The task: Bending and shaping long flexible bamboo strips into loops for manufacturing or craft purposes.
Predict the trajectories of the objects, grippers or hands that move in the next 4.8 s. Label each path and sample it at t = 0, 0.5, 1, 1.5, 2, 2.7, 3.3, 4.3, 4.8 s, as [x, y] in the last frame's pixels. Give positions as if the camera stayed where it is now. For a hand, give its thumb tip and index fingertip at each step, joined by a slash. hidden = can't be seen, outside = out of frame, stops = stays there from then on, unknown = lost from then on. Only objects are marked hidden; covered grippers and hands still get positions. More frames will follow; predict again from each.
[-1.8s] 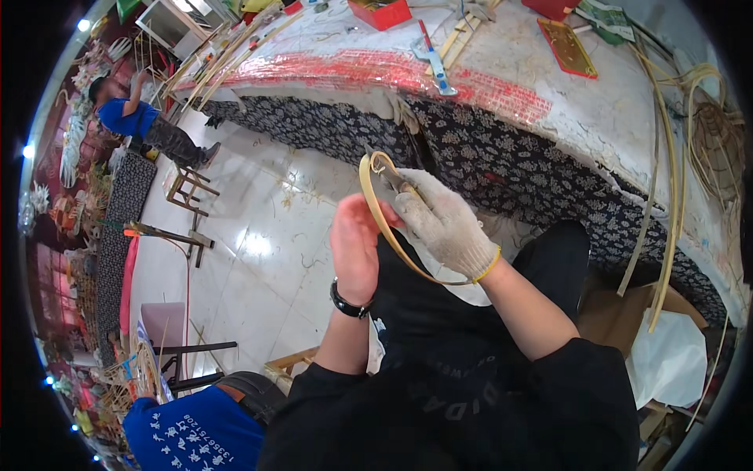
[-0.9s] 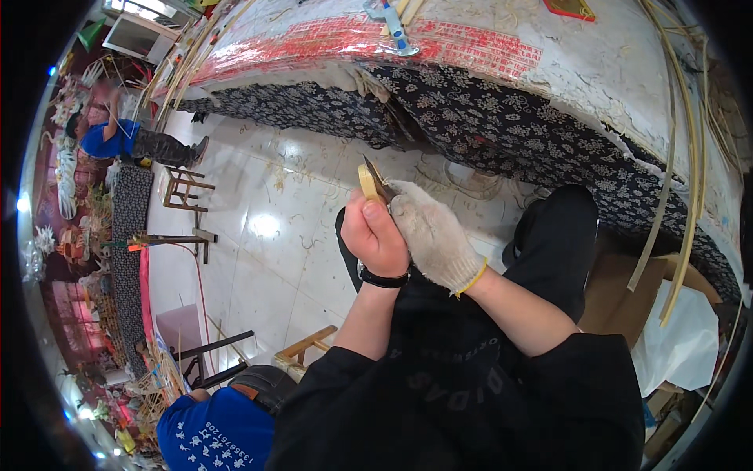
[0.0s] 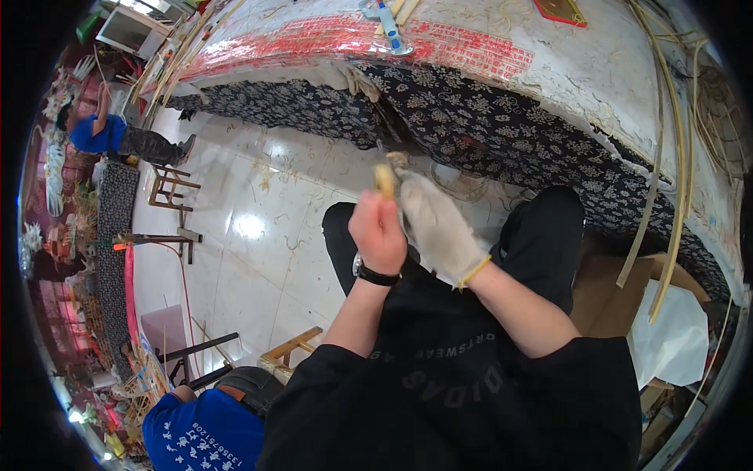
long bamboo strip with hooked end: [386, 188] [346, 233] [311, 255] [289, 209] [298, 196] [324, 173] [346, 169] [391, 146] [394, 183]
metal knife with wrapped handle: [394, 168] [399, 153] hidden hidden hidden hidden [417, 39] [537, 51] [501, 72]
left hand: [387, 198]/[387, 206] [322, 216]/[341, 224] [258, 226]/[274, 232] [277, 214]/[298, 215] [286, 202]/[309, 207] [316, 182]/[336, 190] [349, 159]/[366, 148] [440, 48]/[440, 60] [443, 71]/[441, 86]
right hand: [404, 203]/[396, 181] [390, 170]/[382, 152] [358, 175]/[360, 179] [335, 162]/[334, 146] [338, 125]/[334, 115] [307, 154]/[308, 152] [383, 64]/[379, 66] [545, 60]/[543, 49] [512, 80]/[516, 76]

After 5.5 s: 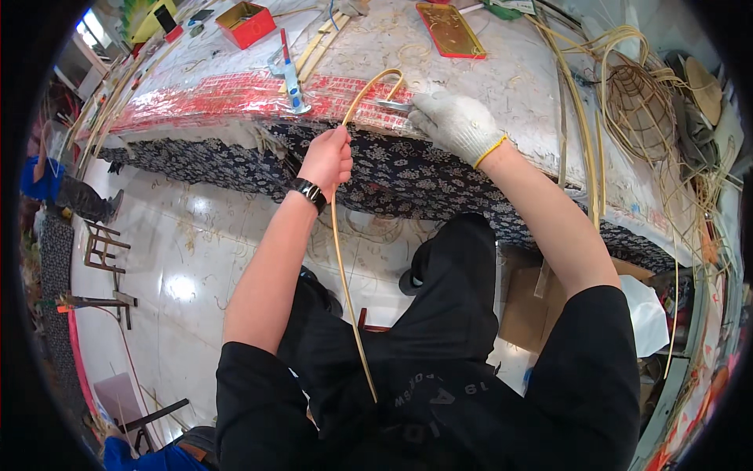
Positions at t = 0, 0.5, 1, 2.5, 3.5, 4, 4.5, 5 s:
long bamboo strip with hooked end: [334, 218] [338, 216] [338, 213] [220, 149] [198, 201] [498, 122] [484, 141] [455, 144]
left hand: [345, 126]/[346, 141] [349, 127]/[351, 141] [348, 123]/[350, 137] [258, 30]/[262, 54] [139, 246]/[166, 234] [270, 229]/[279, 203] [450, 140]/[494, 131] [437, 127]/[433, 108]
right hand: [416, 115]/[422, 109] [415, 117]/[421, 108] [415, 110]/[416, 85] [452, 15]/[441, 28] [412, 22]/[399, 39] outside outside outside

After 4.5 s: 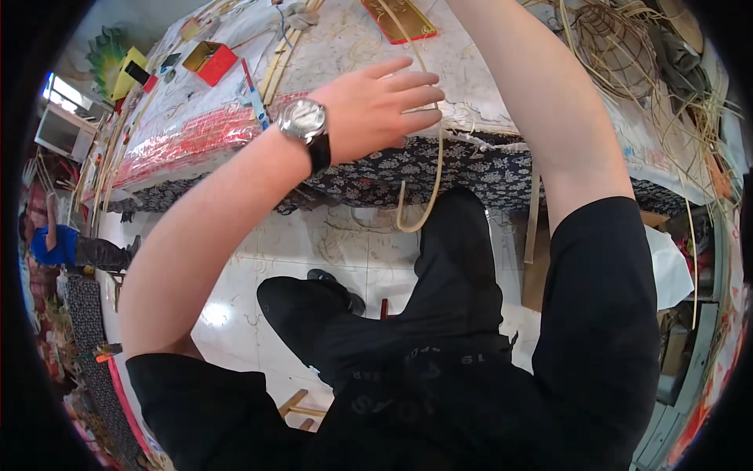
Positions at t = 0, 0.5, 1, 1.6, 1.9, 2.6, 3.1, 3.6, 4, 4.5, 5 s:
long bamboo strip with hooked end: [439, 118] [402, 129] [239, 206] [282, 225] [281, 223] [283, 227] [275, 225] [277, 227] [274, 224] [275, 229] [271, 232]
metal knife with wrapped handle: hidden hidden [390, 29] [366, 82] [364, 85] [366, 84] [364, 84] [380, 59] [371, 68] [369, 75] [362, 86]
left hand: [398, 127]/[436, 107] [380, 119]/[371, 102] [266, 122]/[261, 129] [289, 159]/[293, 175] [287, 161]/[294, 175] stops
right hand: outside outside [396, 49]/[398, 40] [377, 89]/[377, 79] [379, 94]/[378, 83] [382, 96]/[380, 81] [379, 91]/[375, 80] [384, 69]/[380, 59] [385, 78]/[390, 77] [382, 81]/[387, 69] [378, 90]/[376, 80]

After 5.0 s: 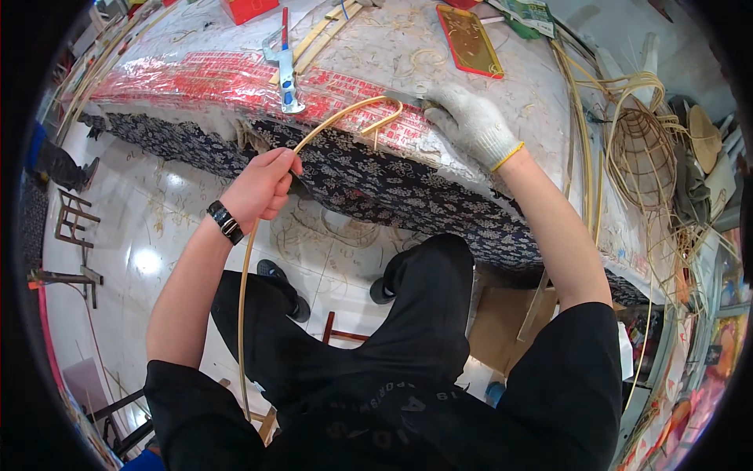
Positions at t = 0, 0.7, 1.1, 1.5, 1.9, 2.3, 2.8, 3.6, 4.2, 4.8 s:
long bamboo strip with hooked end: [253, 233] [247, 239] [248, 235] [244, 235] [246, 238] [248, 235] [253, 238] [253, 245] [264, 243] [263, 246]
metal knife with wrapped handle: [415, 101] [418, 115] [417, 101] [413, 99] [411, 100] [417, 111] [420, 120] [421, 115] [421, 121] [412, 125]
right hand: [433, 114]/[433, 101] [440, 124]/[434, 110] [438, 114]/[434, 100] [436, 106]/[426, 91] [433, 111]/[425, 95] [440, 122]/[432, 107] [440, 135]/[441, 128] [436, 135]/[443, 126] [433, 137]/[440, 129] [420, 145]/[433, 146]

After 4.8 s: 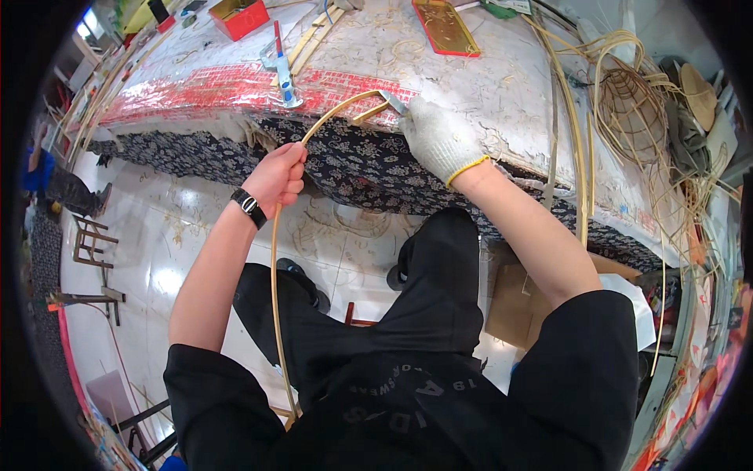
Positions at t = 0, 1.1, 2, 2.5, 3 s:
metal knife with wrapped handle: [398, 106] [406, 114] [396, 110] [388, 112] [372, 116]
right hand: [407, 121]/[419, 122] [417, 129]/[430, 126] [407, 128]/[419, 125] [396, 127]/[408, 125] [382, 137]/[393, 127]

